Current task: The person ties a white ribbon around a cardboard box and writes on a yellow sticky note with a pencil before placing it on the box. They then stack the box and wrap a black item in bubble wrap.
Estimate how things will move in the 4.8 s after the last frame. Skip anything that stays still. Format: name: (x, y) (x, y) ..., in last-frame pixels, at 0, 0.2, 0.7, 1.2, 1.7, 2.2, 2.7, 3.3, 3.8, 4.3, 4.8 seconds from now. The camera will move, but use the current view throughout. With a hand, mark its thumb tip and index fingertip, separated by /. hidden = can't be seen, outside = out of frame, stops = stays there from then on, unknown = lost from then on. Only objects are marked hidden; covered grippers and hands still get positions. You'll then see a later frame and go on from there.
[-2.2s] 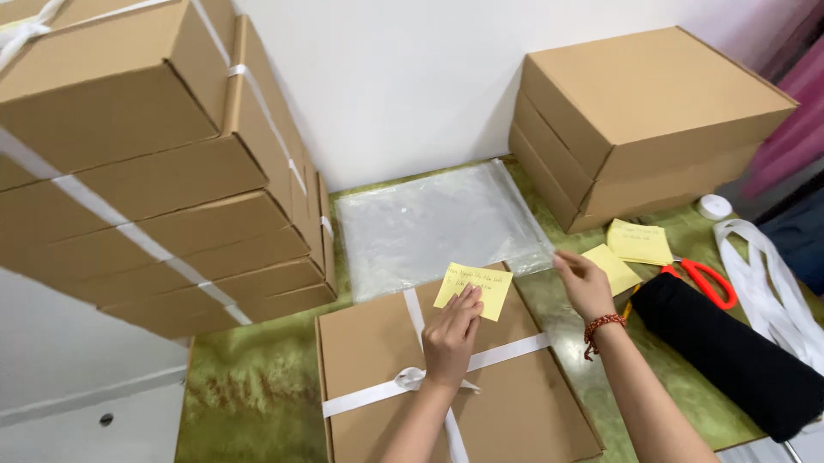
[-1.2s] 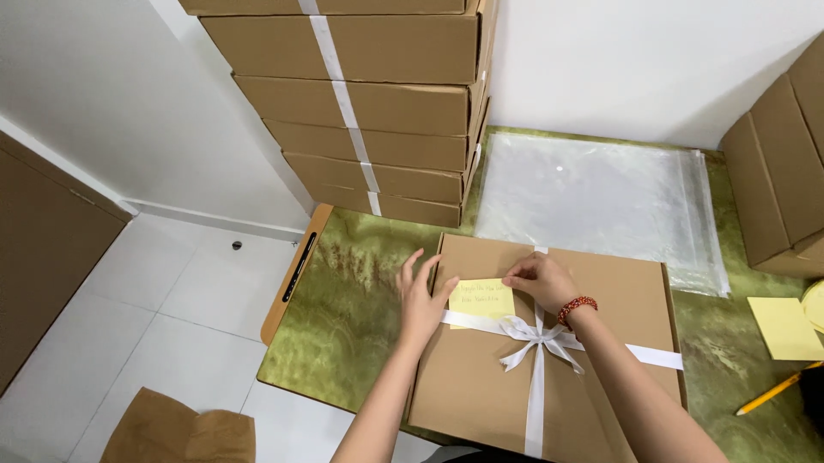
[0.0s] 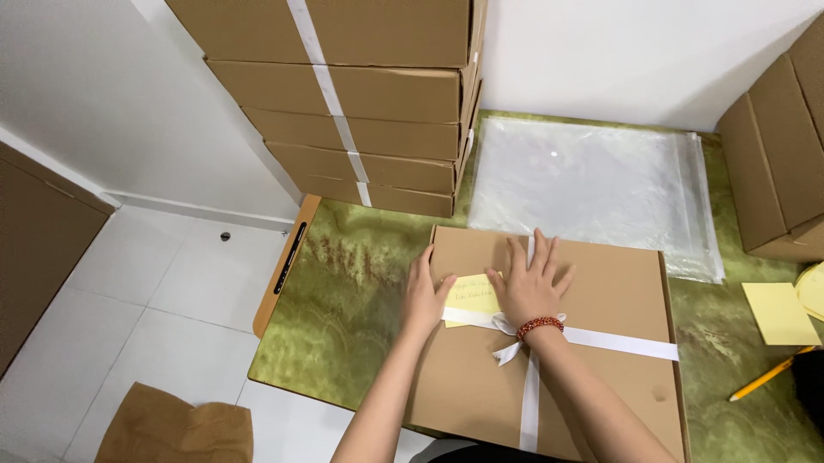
yellow sticky note with writing: (471, 298) (473, 298) (475, 299) (477, 301) (476, 300) (479, 302) (480, 302) (503, 297) (596, 163) outside outside
cardboard box tied with white ribbon: (543, 340) (543, 340) (543, 340) (543, 340) (543, 340) (543, 340) (543, 340) (564, 349) (685, 249) (528, 25) outside
left hand: (453, 276)/(432, 245) (441, 277)/(424, 246) (443, 290)/(425, 250) (443, 286)/(419, 253) (468, 279)/(426, 246) (450, 284)/(421, 258) (445, 293)/(419, 264) (462, 275)/(451, 291) (500, 165)/(520, 181) outside outside
right hand: (490, 273)/(511, 243) (501, 270)/(517, 246) (498, 293)/(518, 244) (502, 277)/(525, 246) (476, 278)/(510, 237) (502, 279)/(527, 243) (520, 285)/(537, 242) (677, 372)/(665, 385) outside unknown

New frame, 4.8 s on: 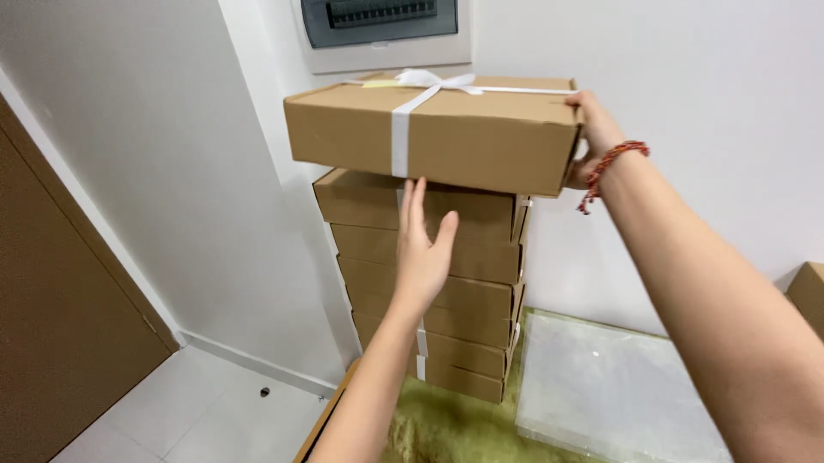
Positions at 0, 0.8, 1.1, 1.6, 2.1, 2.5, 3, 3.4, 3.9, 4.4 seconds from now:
yellow sticky note with writing: (381, 84) (376, 113) hidden hidden hidden hidden hidden hidden hidden hidden
cardboard box tied with white ribbon: (431, 129) (542, 165) stops
clear plastic zip bag: (618, 392) (618, 392) (618, 392) (628, 402) (633, 400) (637, 434) (643, 451) (634, 440) outside (647, 459)
left hand: (451, 214)/(421, 177) (441, 220)/(419, 181) (471, 307)/(465, 277) outside/(553, 440) outside/(554, 446) outside outside outside outside/(604, 437) outside
right hand: (557, 99)/(561, 122) (596, 134)/(588, 149) (668, 361)/(677, 359) outside outside outside outside outside outside outside

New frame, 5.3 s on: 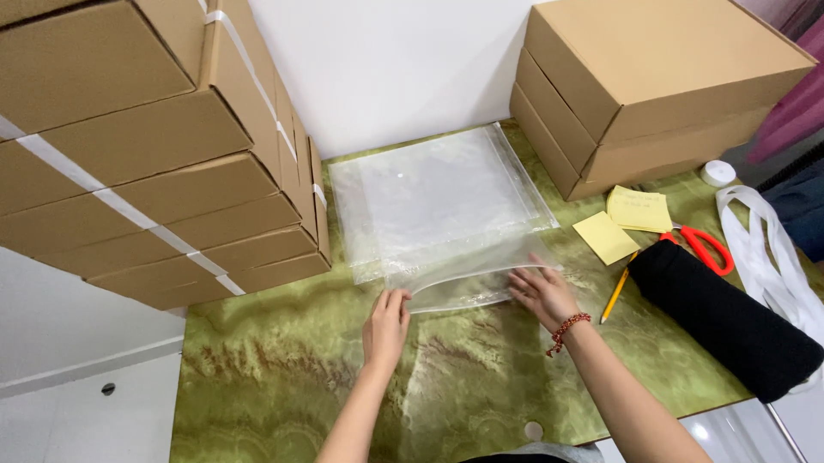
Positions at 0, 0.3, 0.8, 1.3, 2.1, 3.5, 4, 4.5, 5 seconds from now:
clear plastic zip bag: (451, 244) (449, 251) (449, 247) (451, 242) (463, 250) (463, 240) (488, 239) (466, 253) (465, 251)
rolled black garment: (727, 319) (727, 319) (712, 318) (676, 358) (557, 349) (469, 249) (494, 257) (467, 273) (463, 262)
left hand: (405, 313)/(411, 301) (422, 319)/(440, 303) (446, 329)/(452, 303) (450, 329)/(452, 301) (459, 322)/(483, 281) (427, 341)/(468, 293) (435, 305)/(429, 301) (408, 324)/(412, 324) (412, 320)/(432, 323)
right hand: (524, 274)/(531, 254) (516, 277)/(520, 251) (706, 287)/(733, 283) (655, 342)/(700, 342) (539, 350)/(551, 316) (492, 241)/(478, 257) (500, 276)/(508, 280) (469, 311)/(459, 287) (453, 314)/(453, 309)

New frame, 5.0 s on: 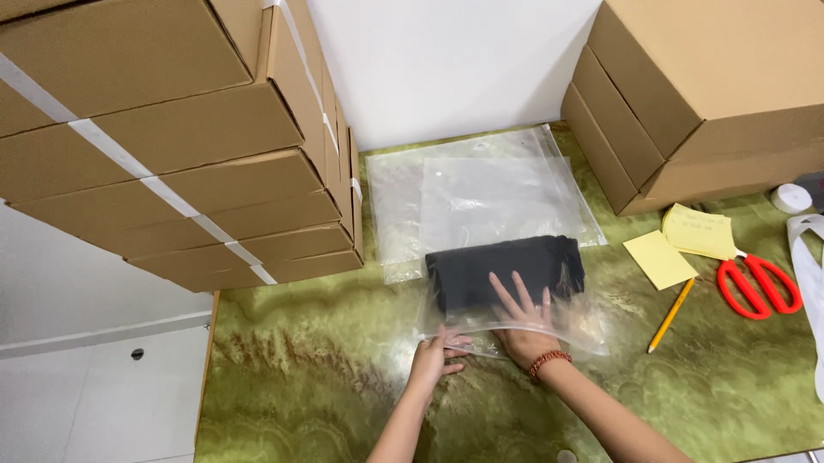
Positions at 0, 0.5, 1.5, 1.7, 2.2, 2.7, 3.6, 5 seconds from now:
clear plastic zip bag: (505, 260) (497, 241) (492, 244) (494, 252) (494, 252) (498, 279) (493, 273) (495, 255)
rolled black garment: (505, 273) (478, 204) (475, 174) (475, 174) (476, 177) (481, 201) (482, 204) (477, 196)
left hand: (444, 326)/(463, 330) (453, 331)/(470, 328) (438, 341)/(429, 308) (456, 346)/(430, 305) (422, 310)/(422, 321) (434, 344)/(404, 320) (481, 287)/(470, 258) (471, 247)/(462, 214)
right hand: (488, 324)/(487, 319) (463, 247)/(468, 247) (488, 342)/(481, 310) (534, 352)/(530, 353) (589, 288)/(591, 296) (582, 329)/(597, 306) (490, 287)/(492, 253) (479, 229)/(495, 202)

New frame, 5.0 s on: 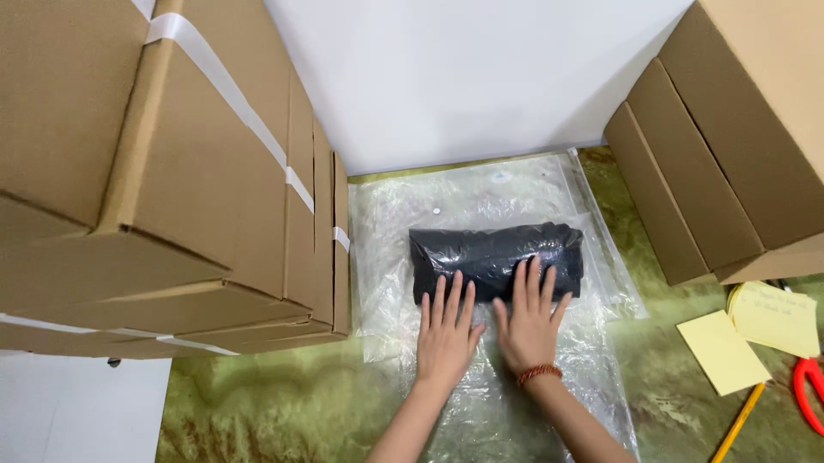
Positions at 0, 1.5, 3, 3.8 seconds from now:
clear plastic zip bag: (515, 341) (512, 387) (519, 379) (515, 386)
rolled black garment: (496, 262) (501, 290) stops
left hand: (483, 323)/(475, 285) outside outside outside
right hand: (495, 299)/(518, 264) outside/(450, 457) outside outside

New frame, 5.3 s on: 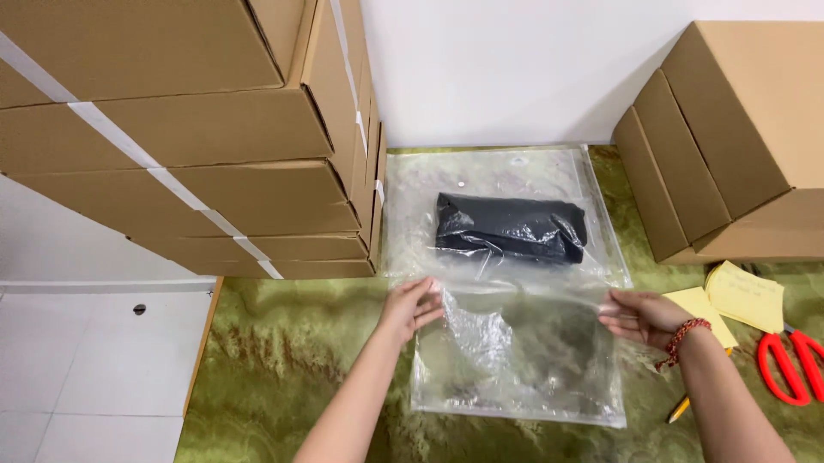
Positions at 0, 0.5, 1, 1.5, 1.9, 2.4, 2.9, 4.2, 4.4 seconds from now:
clear plastic zip bag: (515, 298) (528, 262) (507, 344) (503, 358) (502, 363) (504, 378) stops
rolled black garment: (510, 230) (513, 254) (505, 314) (505, 332) (504, 337) (503, 353) (502, 355) (496, 372) (505, 380)
left hand: (432, 281)/(433, 279) (423, 247)/(429, 241) (408, 373)/(407, 379) (396, 382)/(393, 386) (397, 398)/(391, 402) (421, 315)/(408, 313) (449, 308)/(435, 308) (417, 307)/(415, 309) (415, 311)/(410, 300)
right hand: (610, 295)/(603, 299) (651, 267)/(640, 284) (601, 376)/(600, 393) (600, 405)/(598, 409) (599, 409)/(598, 412) (598, 332)/(597, 333) (567, 330)/(570, 334) (595, 333)/(589, 338) (603, 330)/(603, 318)

